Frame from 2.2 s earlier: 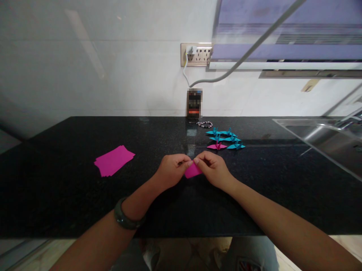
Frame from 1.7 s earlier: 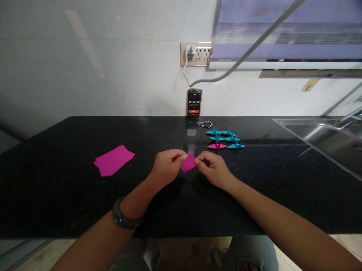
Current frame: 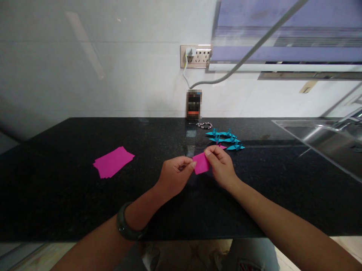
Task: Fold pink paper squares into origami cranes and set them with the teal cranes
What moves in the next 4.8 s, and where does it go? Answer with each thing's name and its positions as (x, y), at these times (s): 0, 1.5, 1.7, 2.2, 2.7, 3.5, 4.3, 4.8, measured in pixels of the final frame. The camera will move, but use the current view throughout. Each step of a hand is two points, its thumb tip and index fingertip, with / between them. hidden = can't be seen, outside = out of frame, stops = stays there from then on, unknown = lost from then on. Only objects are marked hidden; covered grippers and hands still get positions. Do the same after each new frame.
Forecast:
folded pink origami paper: (201, 163) (189, 163) (182, 153) (188, 161) (197, 162) (197, 169) (192, 171) (192, 169)
left hand: (194, 164)/(195, 166) (185, 155)/(186, 158) (179, 149)/(180, 151) (184, 154)/(185, 156) (186, 151)/(193, 155) (192, 164)/(197, 160) (192, 165)/(195, 162) (190, 163)/(193, 164)
right hand: (206, 153)/(205, 157) (197, 161)/(196, 166) (199, 158)/(199, 164) (195, 164)/(198, 171) (201, 156)/(199, 167) (199, 158)/(199, 169) (197, 163)/(196, 164) (198, 162)/(194, 161)

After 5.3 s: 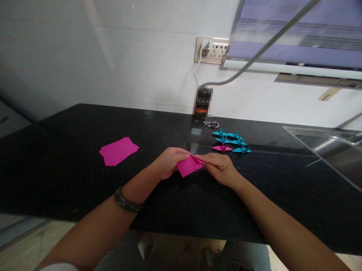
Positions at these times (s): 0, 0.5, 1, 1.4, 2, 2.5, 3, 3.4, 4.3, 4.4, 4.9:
folded pink origami paper: (189, 165) (187, 164) (186, 167) (188, 170) (188, 169) (188, 169) (187, 167) (187, 167) (189, 169) (188, 170) (191, 173)
left hand: (192, 157)/(194, 158) (189, 156)/(192, 156) (192, 158)/(191, 159) (197, 163)/(195, 158) (196, 162)/(195, 162) (196, 160)/(193, 161) (193, 158)/(190, 159) (193, 158)/(191, 160) (195, 157)/(195, 163) (194, 156)/(194, 162) (195, 163)/(194, 165)
right hand: (205, 164)/(194, 157) (206, 169)/(193, 163) (203, 171)/(193, 168) (196, 166)/(198, 170) (196, 165)/(198, 169) (197, 164)/(197, 170) (199, 164)/(198, 170) (198, 166)/(198, 170) (195, 169)/(197, 171) (196, 169)/(198, 172) (197, 165)/(196, 170)

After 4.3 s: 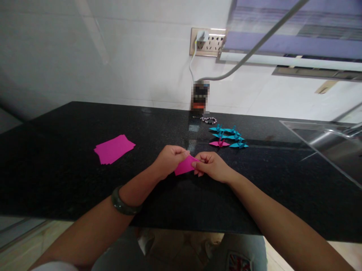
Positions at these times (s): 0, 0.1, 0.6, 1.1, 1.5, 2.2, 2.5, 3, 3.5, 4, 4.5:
folded pink origami paper: (186, 165) (185, 166) (188, 169) (181, 155) (191, 154) (191, 150) (193, 154) (188, 158) (186, 159) (186, 159) (185, 162)
left hand: (191, 152)/(191, 159) (191, 152)/(190, 158) (192, 159)/(191, 161) (183, 146)/(181, 149) (188, 146)/(186, 146) (189, 150)/(188, 151) (192, 153)/(193, 151) (190, 152)/(191, 154) (188, 152)/(190, 153) (188, 153)/(190, 153) (190, 150)/(187, 155)
right hand: (192, 165)/(194, 167) (192, 165)/(194, 168) (194, 161)/(193, 166) (206, 153)/(204, 158) (200, 153)/(201, 156) (202, 156)/(197, 151) (202, 150)/(200, 147) (201, 158)/(192, 152) (199, 163)/(190, 156) (197, 165)/(189, 156) (196, 166)/(187, 158)

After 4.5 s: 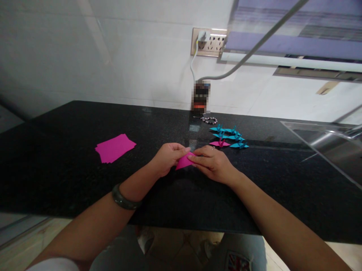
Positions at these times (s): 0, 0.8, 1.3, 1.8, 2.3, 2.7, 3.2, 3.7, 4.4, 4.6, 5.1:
folded pink origami paper: (185, 161) (187, 160) (190, 165) (188, 159) (189, 155) (192, 158) (191, 162) (194, 158) (204, 151) (210, 143) (192, 151)
left hand: (191, 149)/(187, 154) (190, 151)/(189, 153) (193, 155)/(193, 157) (190, 150)/(190, 152) (189, 147)/(189, 149) (192, 151)/(189, 154) (192, 154)/(191, 157) (192, 154)/(192, 156) (188, 152)/(188, 155) (191, 150)/(192, 154) (192, 151)/(194, 150)
right hand: (196, 165)/(187, 158) (196, 157)/(193, 154) (195, 158)/(195, 162) (200, 158)/(201, 163) (196, 155)/(195, 157) (194, 156)/(193, 157) (195, 158)/(195, 159) (196, 155)/(197, 160) (210, 144)/(209, 147) (217, 142)/(214, 142) (200, 155)/(199, 147)

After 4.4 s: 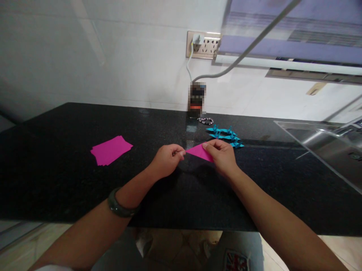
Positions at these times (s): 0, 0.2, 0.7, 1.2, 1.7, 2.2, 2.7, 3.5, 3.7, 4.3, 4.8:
folded pink origami paper: (200, 152) (206, 143) (188, 152) (189, 149) (190, 153) (193, 152) (195, 160) (197, 159) (196, 160) (196, 164) (197, 156)
left hand: (184, 153)/(185, 156) (188, 151)/(189, 155) (188, 152)/(191, 151) (186, 149)/(185, 154) (186, 150)/(186, 157) (187, 151)/(187, 157) (190, 152)/(190, 163) (190, 155)/(188, 162) (189, 152)/(189, 163) (192, 155)/(191, 166) (193, 157)/(191, 163)
right hand: (205, 144)/(204, 148) (212, 143)/(209, 143) (196, 155)/(195, 148) (197, 152)/(195, 155) (195, 157)/(193, 156) (196, 156)/(195, 156) (198, 161)/(196, 159) (197, 161)/(194, 152) (199, 161)/(195, 158) (194, 163)/(193, 155) (199, 150)/(197, 150)

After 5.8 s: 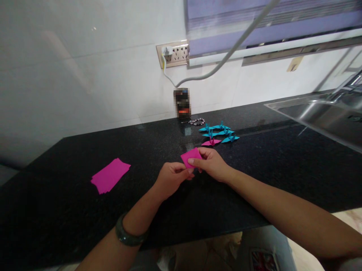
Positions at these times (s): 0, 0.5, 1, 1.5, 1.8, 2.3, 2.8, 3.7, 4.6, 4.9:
folded pink origami paper: (191, 158) (191, 158) (192, 159) (191, 164) (191, 165) (190, 167) (184, 154) (184, 156) (187, 159) (182, 162)
left hand: (193, 170)/(194, 175) (193, 170)/(193, 176) (194, 169)/(192, 174) (190, 166)/(188, 175) (188, 164)/(186, 177) (182, 160)/(184, 172) (186, 162)/(186, 166) (187, 164)/(186, 168) (184, 160)/(185, 158) (180, 158)/(181, 158)
right hand: (190, 162)/(190, 162) (190, 162)/(192, 163) (194, 153)/(198, 159) (193, 156)/(199, 162) (193, 158)/(198, 163) (191, 159)/(196, 164) (188, 164)/(189, 160) (200, 145)/(201, 149) (189, 166)/(193, 167) (189, 164)/(194, 161)

